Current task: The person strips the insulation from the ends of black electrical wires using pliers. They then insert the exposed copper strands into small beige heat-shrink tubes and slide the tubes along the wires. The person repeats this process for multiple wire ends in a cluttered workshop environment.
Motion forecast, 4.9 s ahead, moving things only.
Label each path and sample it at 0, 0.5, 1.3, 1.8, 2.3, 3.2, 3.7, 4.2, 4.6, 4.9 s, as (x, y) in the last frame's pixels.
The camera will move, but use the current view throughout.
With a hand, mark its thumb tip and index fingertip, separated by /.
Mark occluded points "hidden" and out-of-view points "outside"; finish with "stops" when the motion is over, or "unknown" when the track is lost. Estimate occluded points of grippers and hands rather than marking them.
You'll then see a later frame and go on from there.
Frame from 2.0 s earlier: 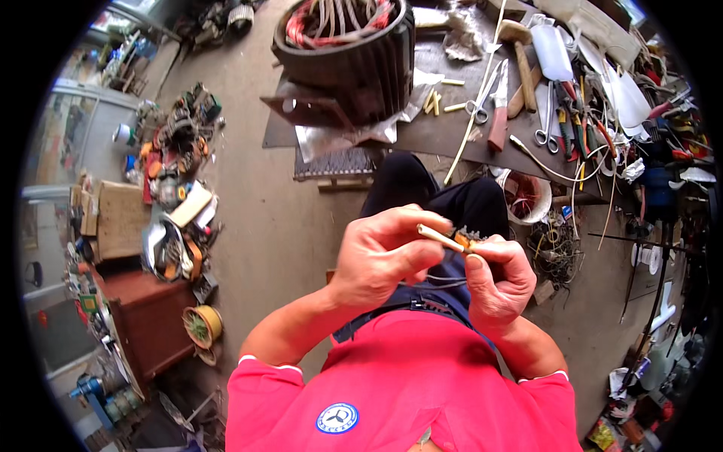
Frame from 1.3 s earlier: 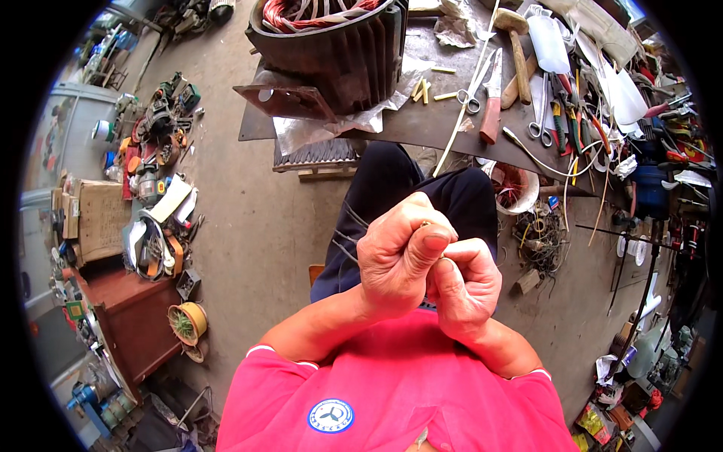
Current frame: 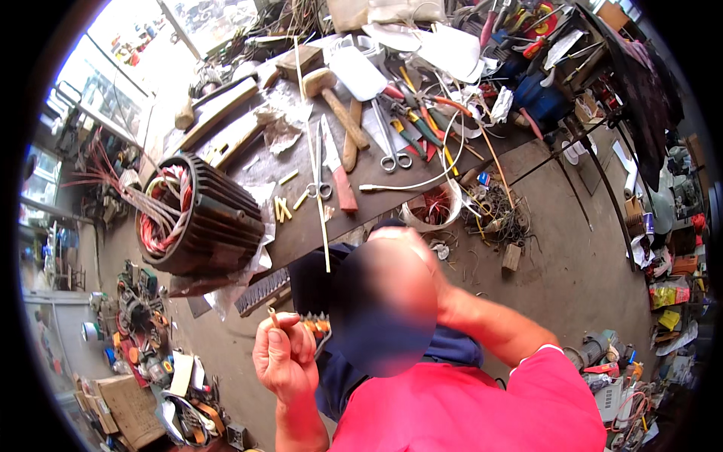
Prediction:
orange terminal block with black wires: (316, 328) (306, 330) (291, 332) (283, 337) (301, 336) (330, 334) (341, 337) (342, 339) (341, 340) (335, 341)
pliers with yellow and green handles: (401, 125) (403, 121) (422, 292) (422, 296) (416, 301) (425, 326) (459, 320) (455, 343) (462, 321) (454, 331)
small beige sleeve tube: (273, 318) (303, 330) (352, 347) (359, 347) hidden hidden hidden hidden hidden hidden
left hand: (269, 332)/(291, 319) (312, 326)/(329, 311) (339, 360)/(355, 362) (348, 361)/(361, 363) unknown
right hand: (376, 273)/(374, 256) (414, 135)/(418, 122) (458, 263)/(458, 256) (466, 261)/(458, 256) (461, 269)/(454, 259) (482, 303)/(487, 292) (524, 300)/(530, 288) (527, 325)/(529, 309) (527, 307)/(533, 292) (528, 314)/(535, 299)

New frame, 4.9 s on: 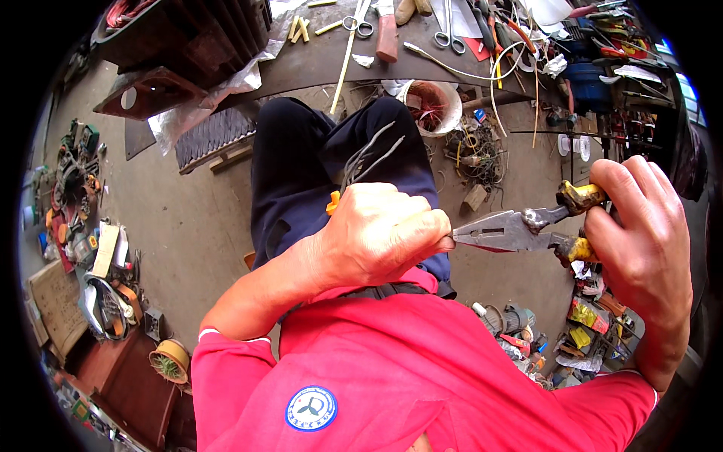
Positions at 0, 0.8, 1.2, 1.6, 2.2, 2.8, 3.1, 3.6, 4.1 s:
orange terminal block with black wires: (334, 202) (357, 166) (359, 172) (341, 146) (370, 203) (362, 181) (381, 172) (394, 168) (389, 166)
pliers with yellow and green handles: (529, 229) (532, 220) (541, 227) (560, 169) (514, 79) (404, 129) (444, 118) (456, 115) (451, 116)
small beige sleeve tube: hidden hidden hidden hidden (335, 185) (317, 183) (322, 196) (361, 187) hidden
left hand: (435, 242)/(435, 229) (433, 226)/(439, 205) (419, 230)/(419, 215) (383, 202)/(377, 194) (318, 158)/(333, 165) (290, 171)/(307, 164) (310, 199)/(294, 195) (364, 201)/(362, 186) (352, 202)/(356, 193)
right hand: (600, 242)/(622, 229) (593, 234)/(611, 222) (612, 238)/(631, 230) (634, 175)/(643, 171) (530, 128)/(526, 118) (387, 180)/(366, 143) (401, 173)/(396, 136) (414, 168)/(412, 143) (415, 172)/(414, 150)

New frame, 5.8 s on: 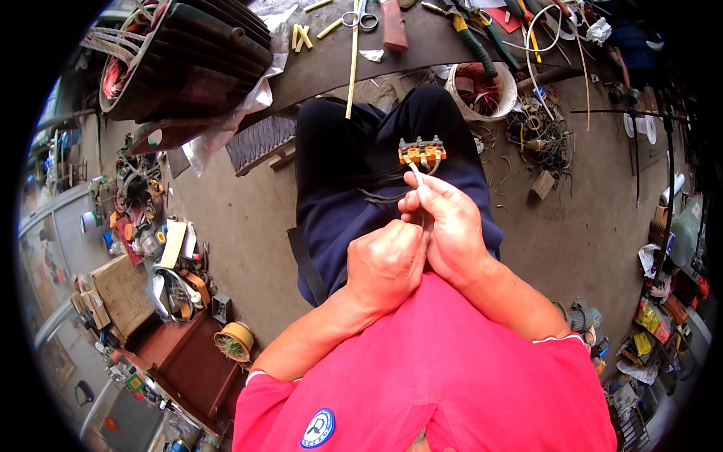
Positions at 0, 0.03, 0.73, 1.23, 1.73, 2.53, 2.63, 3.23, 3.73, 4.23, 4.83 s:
orange terminal block with black wires: (421, 153) (422, 151) (405, 149) (427, 127) outside outside stops
small beige sleeve tube: (418, 177) (417, 176) (407, 179) (438, 163) (447, 99) (453, 11) (451, 11) (448, 13) stops
small beige sleeve tube: (300, 40) (300, 40) (300, 40) (300, 40) (350, 48) (457, 87) (449, 86) (390, 109) (378, 110) (394, 108) (405, 102)
left hand: (421, 233)/(417, 235) (421, 235)/(417, 236) (406, 232)/(406, 232) (421, 229)/(420, 220) (320, 38)/(310, 36) (455, 95)/(456, 90) (454, 95)/(455, 90) (394, 114)/(403, 105) (415, 116)/(393, 91) (398, 113)/(404, 106) (407, 105)/(416, 100)
right hand: (423, 186)/(406, 176) (423, 185)/(405, 176) (425, 173)/(420, 181) (448, 140)/(440, 144) outside (473, 16)/(466, 8) (468, 21)/(463, 12) (451, 53)/(442, 53) (435, 63)/(428, 60) (437, 59)/(431, 54) (426, 67)/(425, 63)

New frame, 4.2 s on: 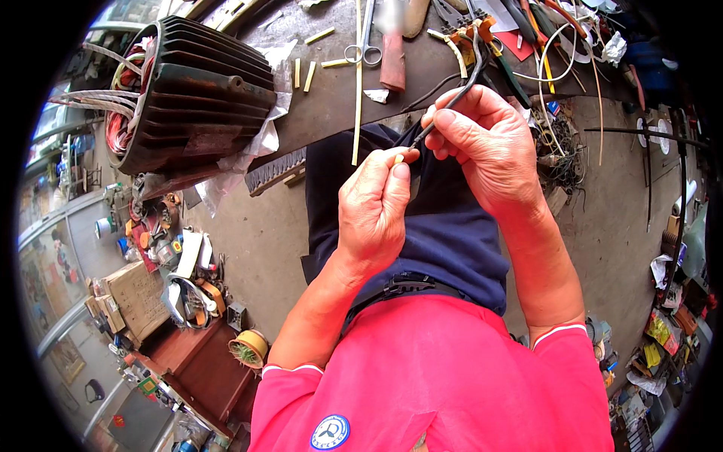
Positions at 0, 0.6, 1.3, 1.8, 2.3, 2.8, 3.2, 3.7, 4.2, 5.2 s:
orange terminal block with black wires: (471, 32) (471, 33) (474, 39) (481, 42) (480, 46) (480, 40) (480, 40) (480, 36) stops
small beige sleeve tube: (399, 159) (410, 152) (420, 162) (419, 154) (431, 160) (427, 163) (436, 157) (438, 151) (449, 158) (444, 142)
left hand: (402, 166)/(409, 156) (411, 159)/(422, 149) (408, 160)/(438, 176) (421, 160)/(421, 149) (413, 153)/(434, 171) (419, 163)/(436, 185) (433, 159)/(444, 180) (439, 153)/(447, 173) (442, 164)/(457, 168) (450, 144)/(453, 156)
right hand: (441, 113)/(436, 104) (430, 123)/(429, 115) (431, 130)/(427, 122) (432, 126)/(433, 130) (443, 134)/(436, 129) (440, 133)/(434, 134) (446, 134)/(441, 137) (442, 121)/(440, 134) (459, 114)/(451, 127) (455, 114)/(445, 123)

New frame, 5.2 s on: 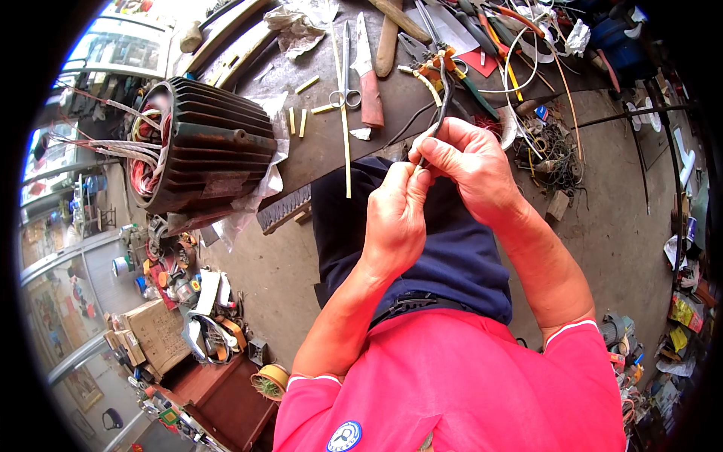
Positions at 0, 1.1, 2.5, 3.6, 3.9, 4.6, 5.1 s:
orange terminal block with black wires: (436, 64) (440, 65) (446, 62) (447, 62) (448, 62) (445, 64) (454, 63)
small beige sleeve tube: (430, 89) (432, 88) (446, 80) (444, 85) (446, 84) (443, 89) (463, 80)
small beige sleeve tube: (417, 167) (421, 153) (427, 153) (424, 147) (422, 146) (425, 148) (424, 129)
left hand: (425, 169)/(431, 178) (428, 153)/(434, 162) (432, 162)/(424, 153) (428, 150)/(442, 154) (425, 152)/(437, 161) (431, 150)/(438, 151) (395, 140)/(402, 131)
right hand: (423, 141)/(417, 151) (427, 129)/(418, 140) (436, 115)/(435, 126) (438, 111)/(429, 128) (433, 112)/(429, 128) (433, 123)/(429, 134) (469, 98)/(450, 100)

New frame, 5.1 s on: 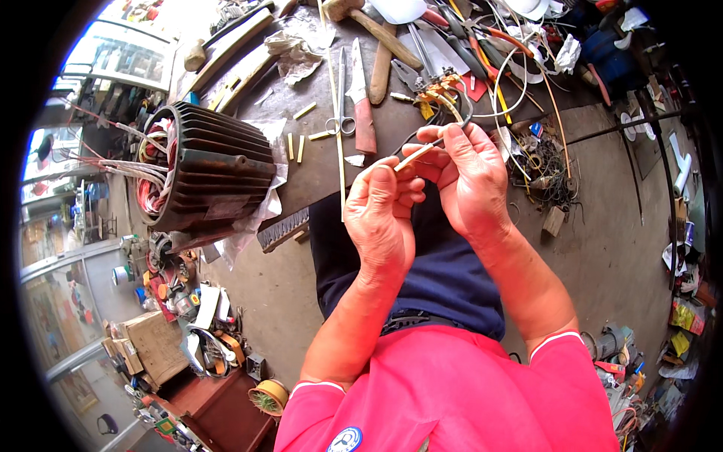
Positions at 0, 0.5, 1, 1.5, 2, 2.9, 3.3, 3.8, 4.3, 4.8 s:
left hand: (384, 169)/(392, 159) (377, 160)/(386, 150) (376, 157)/(390, 147) (401, 156)/(403, 143) (431, 157)/(421, 137) (398, 171)/(398, 164) (396, 164)/(408, 168) (402, 164)/(410, 164) (401, 169)/(399, 165) (413, 170)/(405, 165)
right hand: (455, 126)/(438, 129) (443, 134)/(430, 135) (439, 134)/(424, 137) (444, 132)/(427, 136) (450, 130)/(425, 131) (438, 135)/(421, 138) (424, 147)/(413, 147) (423, 146)/(410, 147) (440, 135)/(423, 143) (432, 142)/(417, 145)

